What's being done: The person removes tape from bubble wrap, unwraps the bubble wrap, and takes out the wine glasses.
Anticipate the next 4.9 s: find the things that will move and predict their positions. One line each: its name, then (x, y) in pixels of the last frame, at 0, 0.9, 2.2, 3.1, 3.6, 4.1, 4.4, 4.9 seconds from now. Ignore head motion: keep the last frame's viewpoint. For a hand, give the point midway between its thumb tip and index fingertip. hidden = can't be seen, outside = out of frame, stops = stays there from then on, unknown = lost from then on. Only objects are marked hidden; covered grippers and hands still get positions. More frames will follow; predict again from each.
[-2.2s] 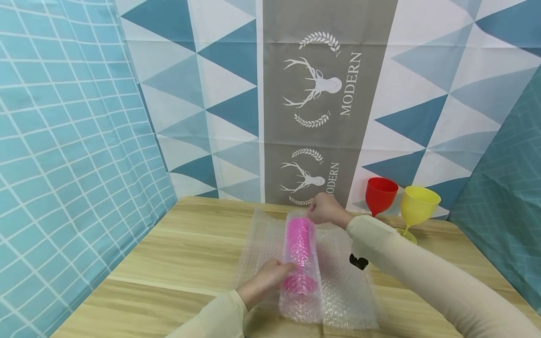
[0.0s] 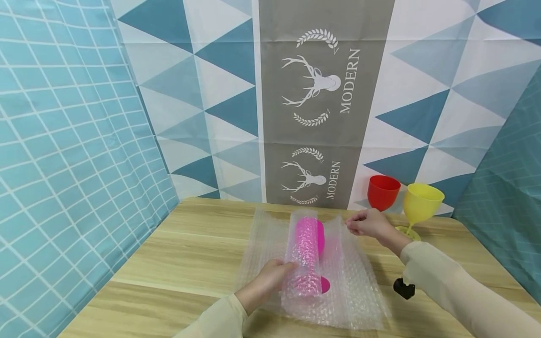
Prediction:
clear bubble wrap sheet: (320, 268) (322, 269) (324, 272) (309, 270) (306, 270) stops
left hand: (289, 272) (291, 274) (288, 251) (244, 249) (241, 272) (240, 276) stops
right hand: (345, 227) (344, 229) (357, 270) (358, 280) stops

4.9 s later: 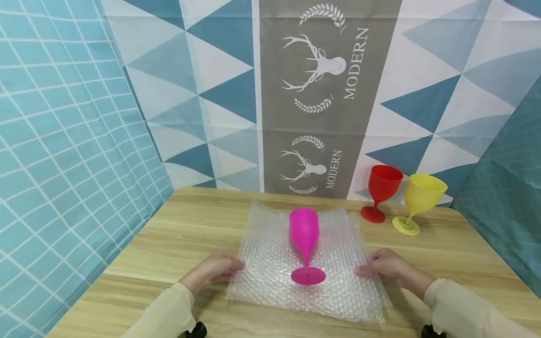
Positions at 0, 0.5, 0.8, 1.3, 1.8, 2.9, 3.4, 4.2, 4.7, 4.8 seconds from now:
pink plastic wine glass: (305, 239) (305, 239) (305, 239) (305, 239) (305, 239) (305, 239) (305, 239) (266, 248) stops
right hand: (359, 274) (369, 261) (368, 240) (324, 217) (300, 212) (289, 215) (287, 217) (269, 220) stops

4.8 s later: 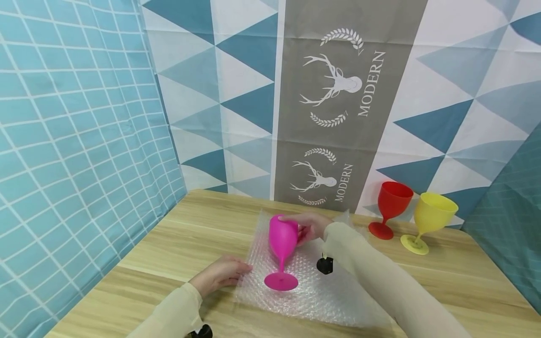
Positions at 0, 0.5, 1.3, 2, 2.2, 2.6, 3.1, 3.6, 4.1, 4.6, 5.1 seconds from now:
pink plastic wine glass: (283, 247) (284, 244) (289, 256) (293, 271) (298, 281) (322, 283) (363, 256) (390, 220) (401, 204) (411, 208) (411, 218)
right hand: (280, 224) (280, 222) (286, 231) (289, 253) (293, 262) (318, 266) (363, 238) (396, 209) (407, 195) (417, 199) (416, 205)

